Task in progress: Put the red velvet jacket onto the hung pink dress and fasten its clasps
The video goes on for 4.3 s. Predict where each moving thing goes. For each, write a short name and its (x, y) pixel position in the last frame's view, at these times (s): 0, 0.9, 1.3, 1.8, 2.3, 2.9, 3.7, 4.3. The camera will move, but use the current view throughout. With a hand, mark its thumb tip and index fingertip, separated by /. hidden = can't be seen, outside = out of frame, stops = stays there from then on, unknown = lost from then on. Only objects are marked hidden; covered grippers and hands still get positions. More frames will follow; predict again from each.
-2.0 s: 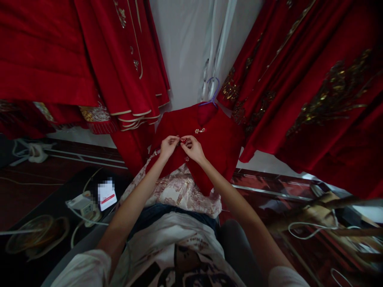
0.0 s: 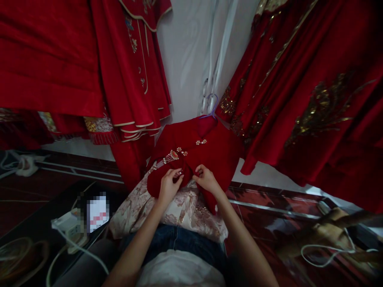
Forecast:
left hand: (182, 175)/(183, 170) (181, 176)/(181, 174) (182, 177)/(182, 173) (174, 174)/(174, 171) (183, 176)/(182, 174) (181, 162)/(183, 162) (184, 152)/(186, 154) (205, 144)/(204, 143)
right hand: (194, 176)/(196, 172) (184, 173)/(184, 172) (185, 173)/(184, 172) (194, 171)/(192, 169) (199, 190)/(196, 186) (192, 184)/(190, 179) (197, 185)/(193, 179) (200, 183)/(196, 178)

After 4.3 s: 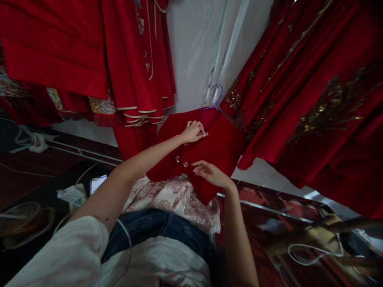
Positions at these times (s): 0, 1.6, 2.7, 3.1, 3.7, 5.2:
red velvet jacket: (198, 148) (208, 129) (171, 142) stops
pink brocade dress: (172, 197) (187, 171) (190, 177) (190, 179) (191, 179) (185, 177)
left hand: (205, 135)/(204, 134) (180, 115)/(178, 121) (213, 143)/(210, 143) (208, 151)/(206, 152) (211, 151)/(210, 151) (182, 113)/(182, 114)

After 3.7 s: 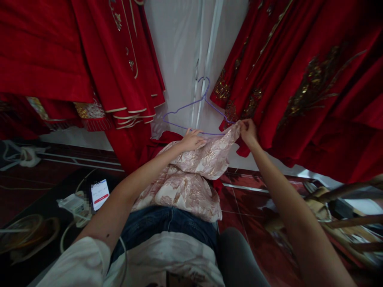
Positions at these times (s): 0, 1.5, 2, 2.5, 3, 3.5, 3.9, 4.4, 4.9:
red velvet jacket: (165, 140) (165, 140) (148, 152) (148, 144) (168, 132) (169, 128) (169, 125) (178, 129) (188, 128)
pink brocade dress: (189, 171) (182, 170) (185, 170) (184, 170) (188, 171) (176, 182) stops
left hand: (205, 142)/(205, 143) (172, 108)/(172, 110) (162, 142)/(162, 135) (160, 126)/(160, 127) (183, 95)/(182, 96) unknown
right hand: (240, 121)/(240, 123) (228, 114)/(231, 119) (228, 113)/(231, 120) (227, 114)/(229, 119) (226, 115)/(229, 119) (208, 113)/(209, 117) (201, 118)/(195, 123) (209, 119)/(210, 114) (253, 119)/(249, 115)

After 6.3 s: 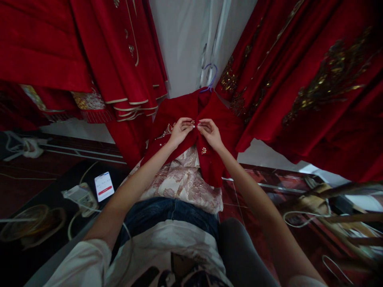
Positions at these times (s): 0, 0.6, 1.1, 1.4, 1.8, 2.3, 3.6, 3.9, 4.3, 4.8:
left hand: (194, 128)/(191, 121) (193, 129)/(195, 128) (197, 128)/(196, 128) (196, 128)/(196, 129) (195, 125)/(198, 126) (174, 131)/(170, 125) (178, 127)/(176, 126) (177, 128)/(176, 126) (177, 131)/(176, 127) (170, 158)/(168, 151)
right hand: (199, 127)/(201, 123) (198, 125)/(200, 123) (199, 125)/(198, 120) (198, 125)/(198, 120) (194, 135)/(199, 117) (214, 138)/(215, 132) (178, 127)/(180, 126) (179, 127)/(179, 126) (180, 128)/(179, 127) (186, 159)/(186, 149)

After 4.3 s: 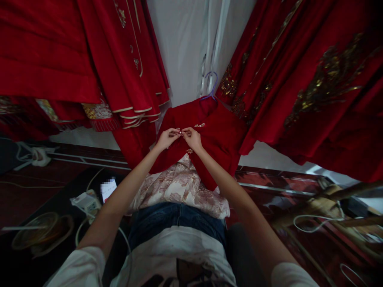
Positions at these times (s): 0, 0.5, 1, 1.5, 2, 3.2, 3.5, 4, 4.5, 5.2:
left hand: (180, 136)/(179, 132) (175, 162)/(172, 156) (179, 160)/(180, 157) (180, 160)/(180, 157) (182, 158)/(181, 155) (182, 157)/(181, 155) (183, 154)/(182, 153) (183, 135)/(183, 134) (185, 132)/(186, 133) (204, 125)/(204, 125)
right hand: (183, 133)/(183, 132) (190, 163)/(190, 153) (194, 159)/(195, 154) (185, 158)/(185, 153) (185, 156)/(185, 153) (194, 154)/(193, 152) (195, 155)/(194, 153) (198, 155)/(196, 154) (199, 152)/(198, 151) (199, 145)/(197, 145)

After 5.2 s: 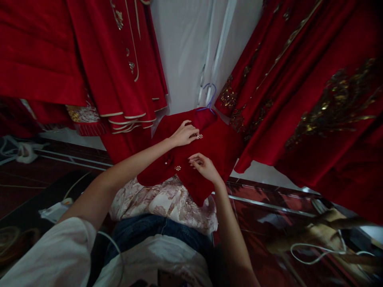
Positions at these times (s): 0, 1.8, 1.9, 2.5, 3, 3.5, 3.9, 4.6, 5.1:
red velvet jacket: (192, 149) (196, 163) (202, 166) (204, 124) (205, 125) (180, 141) (152, 157) stops
pink brocade dress: (166, 199) (167, 191) (169, 187) (179, 176) (182, 176) (181, 177) (181, 178) (180, 182) (183, 182)
left hand: (198, 137)/(199, 137) (179, 139)/(177, 139) unknown
right hand: (190, 161)/(189, 159) (188, 136)/(203, 126) (198, 140)/(214, 125) (236, 126)/(238, 131) (239, 130)/(239, 133) (236, 129)/(240, 139) (243, 129)/(244, 137) (234, 147)/(235, 153) (251, 147)/(255, 155)

